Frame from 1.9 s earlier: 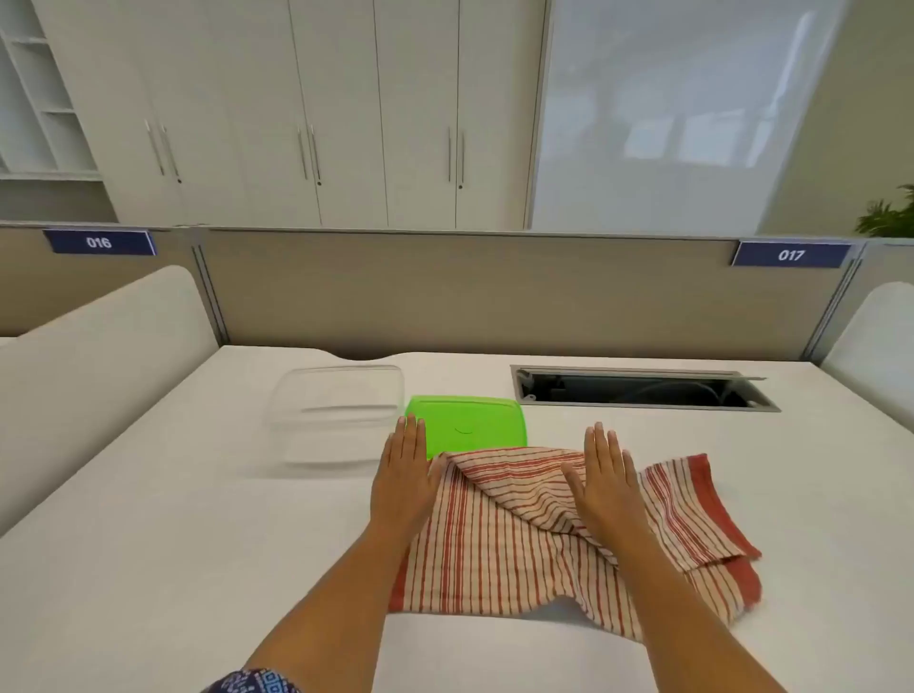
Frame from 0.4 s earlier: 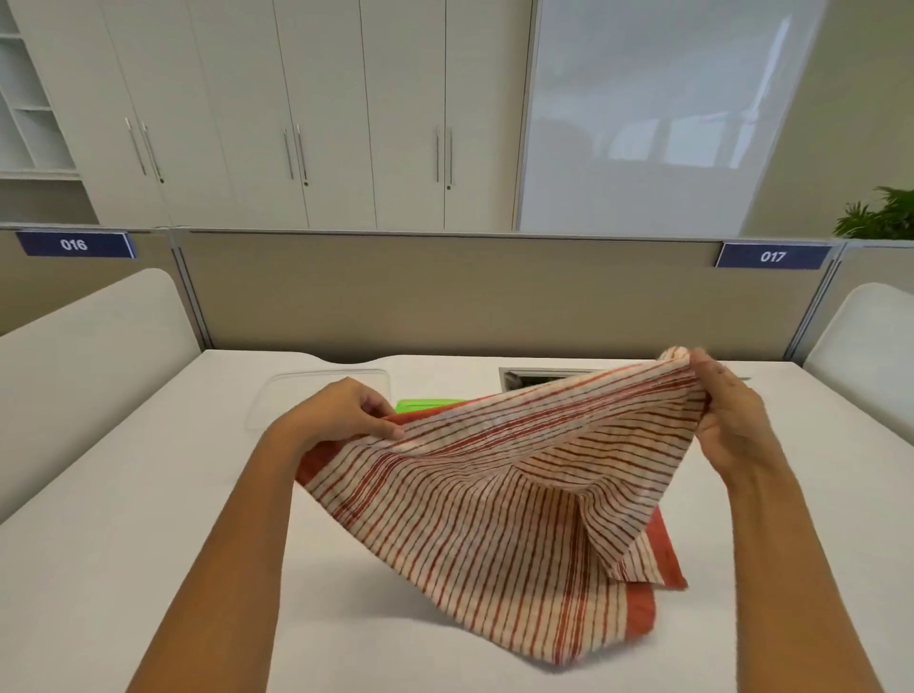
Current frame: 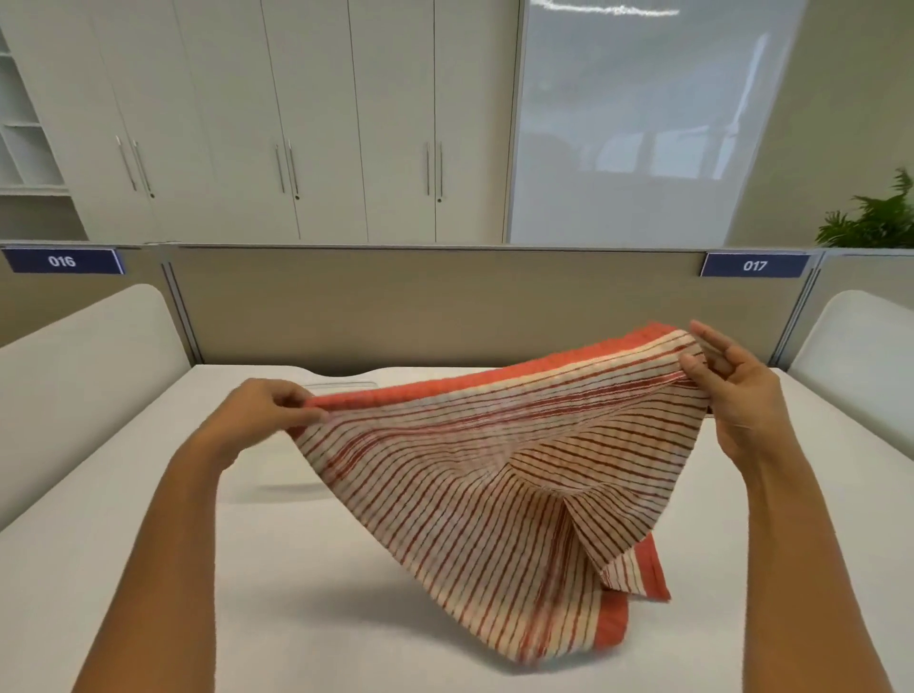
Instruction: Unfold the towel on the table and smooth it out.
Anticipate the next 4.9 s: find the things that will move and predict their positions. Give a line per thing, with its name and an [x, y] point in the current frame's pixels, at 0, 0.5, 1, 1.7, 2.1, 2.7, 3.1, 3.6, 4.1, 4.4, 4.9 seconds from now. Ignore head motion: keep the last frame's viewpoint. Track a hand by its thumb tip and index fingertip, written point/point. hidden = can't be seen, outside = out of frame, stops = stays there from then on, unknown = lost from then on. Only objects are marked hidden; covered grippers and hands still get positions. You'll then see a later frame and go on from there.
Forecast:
red and white striped towel: [517, 486] [487, 462] [480, 485] [471, 490] [476, 489] [450, 473] [409, 427] [516, 401] [529, 433] [560, 423] [536, 392]
left hand: [328, 418]/[318, 418] [303, 329]/[310, 323] [462, 305]/[464, 292] [459, 301]/[465, 289] [463, 292]/[456, 277] [431, 191]/[453, 182] [336, 146]/[361, 147] [472, 180]/[482, 163] [501, 275]/[495, 254] [500, 395]/[485, 356] [347, 412]/[352, 406]
right hand: [686, 358]/[688, 327] [708, 308]/[714, 295] [498, 307]/[501, 291] [476, 323]/[478, 298] [484, 309]/[464, 286] [485, 315]/[479, 309] [524, 313]/[541, 311] [511, 210]/[550, 133] [528, 148]/[536, 156] [592, 107]/[589, 114] [722, 205]/[713, 210]

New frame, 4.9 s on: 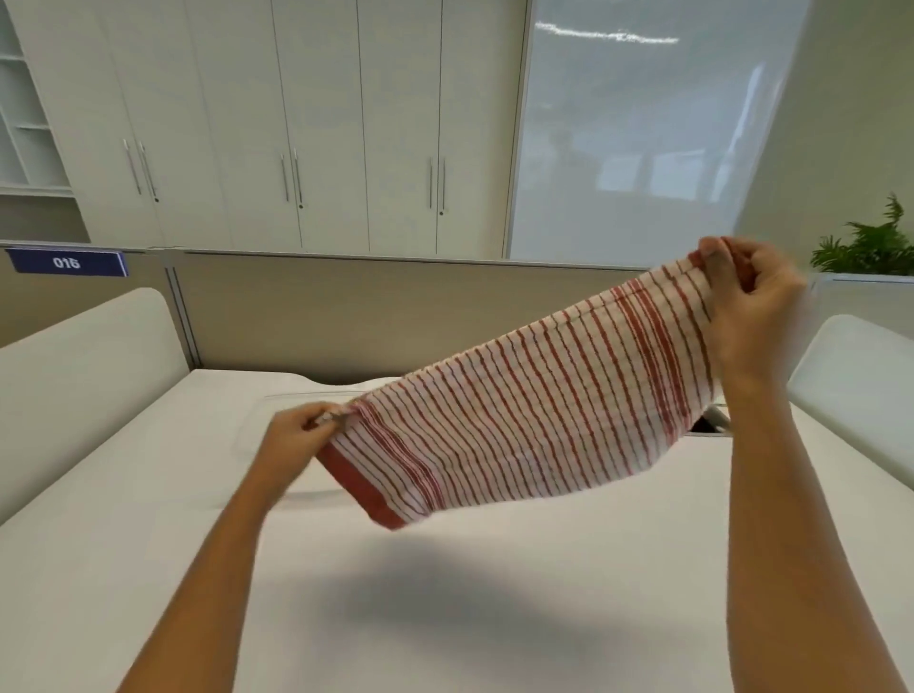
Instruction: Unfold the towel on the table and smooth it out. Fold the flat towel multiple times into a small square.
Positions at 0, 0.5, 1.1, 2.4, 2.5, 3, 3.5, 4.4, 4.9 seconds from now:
red and white striped towel: [536, 407] [499, 549] [489, 591] [445, 584] [426, 585] [425, 573] [403, 600] [421, 580] [464, 520]
left hand: [347, 421]/[352, 416] [357, 453]/[362, 464] [334, 514]/[333, 518] [336, 513]/[361, 531] [334, 515]/[358, 520] [335, 524]/[358, 529] [337, 509]/[361, 527] [343, 547]/[336, 528] [422, 462]/[422, 433]
right hand: [718, 232]/[710, 236] [665, 394]/[661, 403] [635, 534]/[634, 543] [494, 444]/[492, 441] [458, 445]/[458, 442] [363, 514]/[373, 506] [356, 529]/[348, 514] [476, 521]/[484, 506] [451, 429]/[430, 424]

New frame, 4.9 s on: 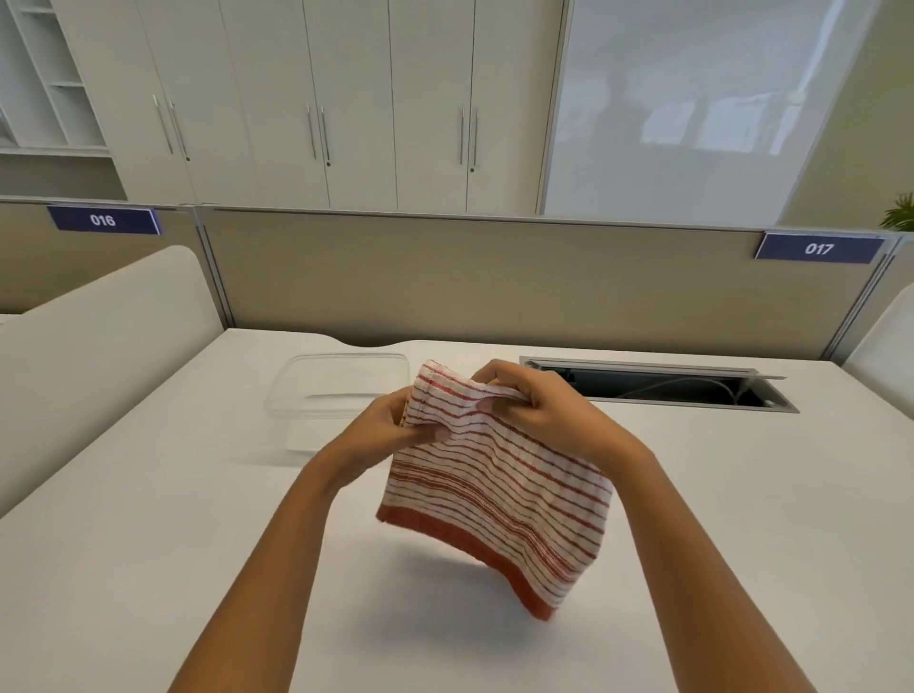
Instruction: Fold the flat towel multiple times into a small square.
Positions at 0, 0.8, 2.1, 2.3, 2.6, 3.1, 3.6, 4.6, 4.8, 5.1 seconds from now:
red and white striped towel: [497, 489] [473, 438] [516, 527] [520, 513] [521, 501] [521, 511] [516, 515] [524, 517] [525, 496] [522, 489]
left hand: [453, 428]/[453, 398] [411, 353]/[427, 340] [437, 560]/[459, 528] [445, 517]/[457, 498] [452, 471]/[458, 471] [454, 478]/[438, 459] [482, 493]/[477, 460] [467, 510]/[463, 484] [464, 508]/[459, 465] [529, 498]/[523, 449]
right hand: [485, 395]/[463, 389] [562, 404]/[551, 387] [582, 541]/[567, 530] [594, 505]/[578, 493] [598, 479]/[588, 488] [597, 494]/[604, 492] [546, 503]/[558, 469] [585, 505]/[593, 479] [596, 469]/[592, 438] [558, 413]/[530, 385]

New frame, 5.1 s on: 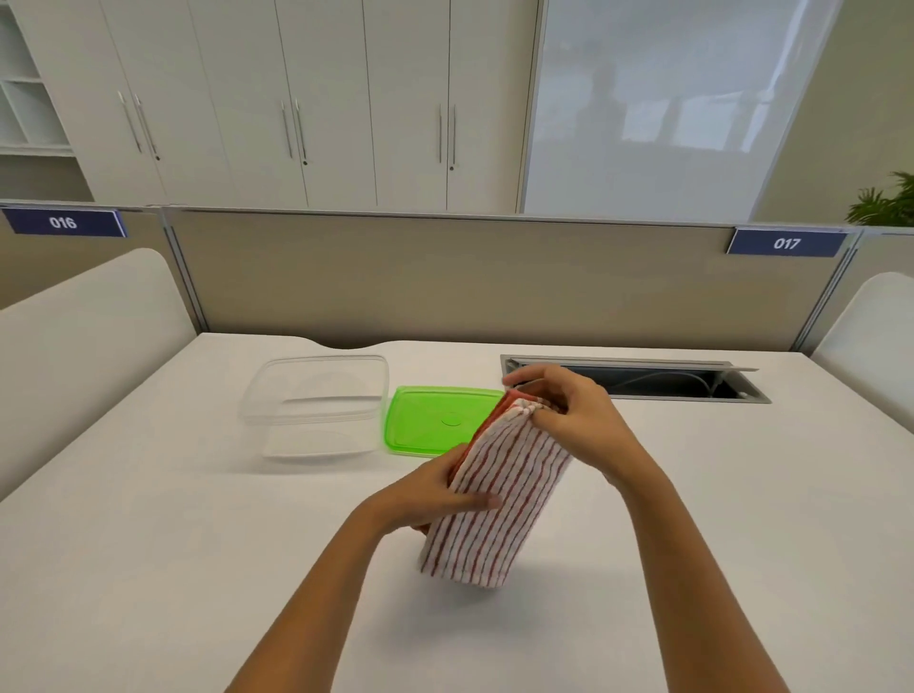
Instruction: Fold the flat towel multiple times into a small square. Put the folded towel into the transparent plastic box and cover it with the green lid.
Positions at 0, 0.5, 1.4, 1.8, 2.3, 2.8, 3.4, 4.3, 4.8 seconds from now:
red and white striped towel: [500, 489] [450, 453] [312, 351] [320, 335] [303, 317] [296, 335] [299, 330] [288, 354] [288, 354]
green plastic lid: [443, 420] [443, 420] [443, 420] [443, 420] [443, 420] [443, 420] [443, 420] [443, 413] [444, 368]
left hand: [508, 498]/[501, 448] [454, 402]/[462, 396] [330, 366]/[340, 367] [292, 385]/[297, 376] [285, 365]/[290, 340] [288, 383]/[285, 374] [294, 370]/[291, 391] [312, 419]/[308, 404] [327, 378]/[328, 368]
right hand: [535, 411]/[506, 384] [507, 385]/[540, 364] [414, 452]/[411, 448] [425, 369]/[427, 370] [366, 359]/[383, 329] [364, 371]/[357, 363] [362, 365]/[355, 361] [467, 453]/[458, 445] [471, 368]/[460, 349]

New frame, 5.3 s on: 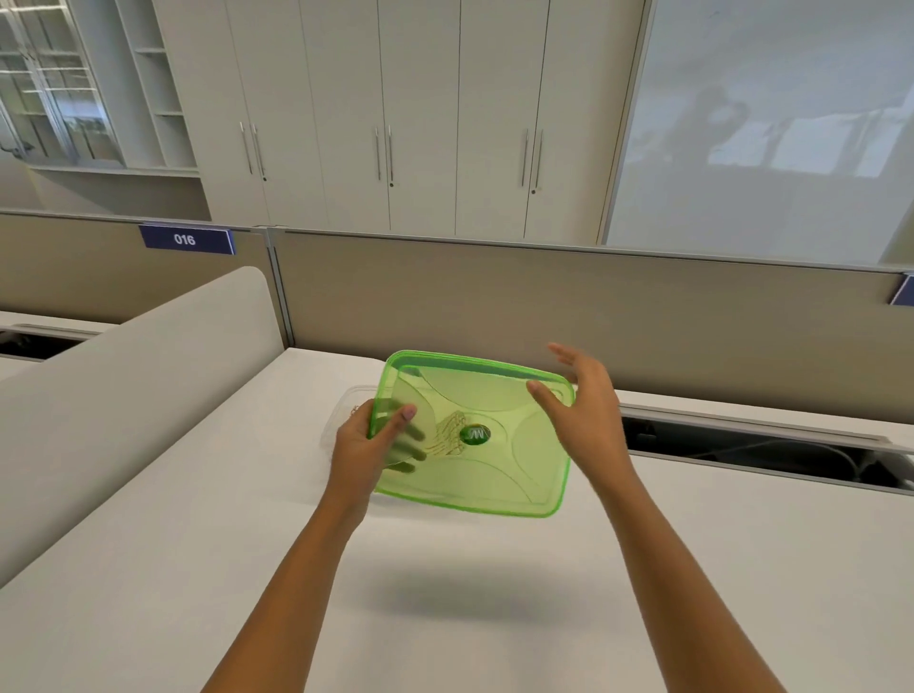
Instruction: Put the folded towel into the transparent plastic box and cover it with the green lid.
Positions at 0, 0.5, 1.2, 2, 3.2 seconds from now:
green plastic lid: [473, 434] [417, 417] [400, 425] stops
left hand: [412, 406]/[409, 409] [341, 393]/[337, 386] [333, 394]/[339, 400] [338, 387]/[344, 408] [342, 388]/[343, 398]
right hand: [530, 382]/[548, 344] [483, 443]/[487, 415] [472, 414]/[485, 408] [472, 404]/[474, 411] [471, 408]/[469, 412]

